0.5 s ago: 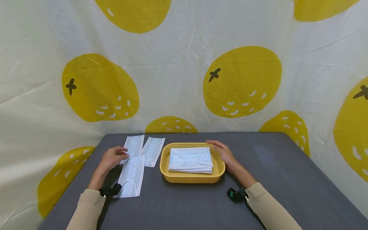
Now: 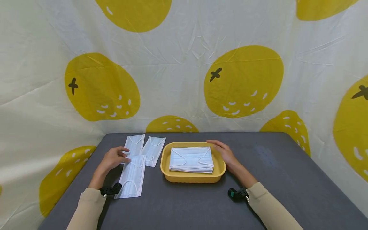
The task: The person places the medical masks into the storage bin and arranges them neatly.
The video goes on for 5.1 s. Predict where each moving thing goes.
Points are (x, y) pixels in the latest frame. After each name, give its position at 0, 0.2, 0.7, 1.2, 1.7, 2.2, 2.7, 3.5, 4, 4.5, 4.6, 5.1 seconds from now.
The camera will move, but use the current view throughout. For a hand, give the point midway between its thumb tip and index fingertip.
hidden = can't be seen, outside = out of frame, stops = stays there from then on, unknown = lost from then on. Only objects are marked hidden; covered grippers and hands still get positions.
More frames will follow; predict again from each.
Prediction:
light blue medical mask: (132, 176) (132, 176) (132, 176) (130, 173) (129, 168) (129, 163) (128, 159) (130, 159) (130, 159) (130, 159) (130, 159) (133, 157)
left hand: (132, 157) (132, 156) (134, 163) (134, 161) (135, 158) (135, 153) (135, 148) (137, 147) stops

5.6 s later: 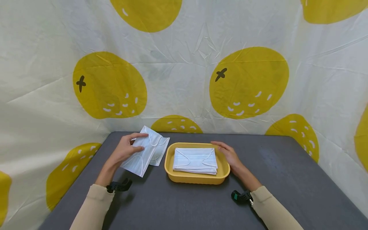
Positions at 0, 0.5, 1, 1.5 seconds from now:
light blue medical mask: (142, 151) (149, 151) (158, 148) (167, 148)
left hand: (149, 143) (156, 142) (167, 139) (176, 140)

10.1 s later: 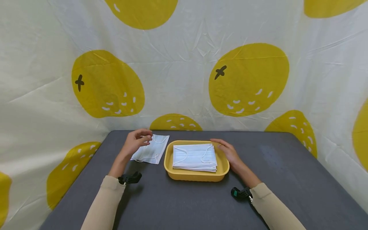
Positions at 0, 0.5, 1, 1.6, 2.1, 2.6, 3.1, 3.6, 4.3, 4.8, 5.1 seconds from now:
light blue medical mask: (137, 151) (137, 151) (137, 151) (137, 151) (137, 151) (137, 151) (136, 145) (134, 146) (131, 146) (129, 145) (130, 148)
left hand: (154, 135) (136, 137) (129, 145) (128, 149) stops

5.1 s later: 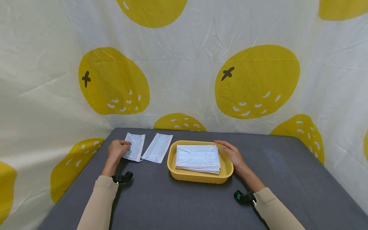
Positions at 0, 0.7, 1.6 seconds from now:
light blue medical mask: (134, 147) (133, 142) (137, 133)
left hand: (132, 146) (132, 143) (135, 133)

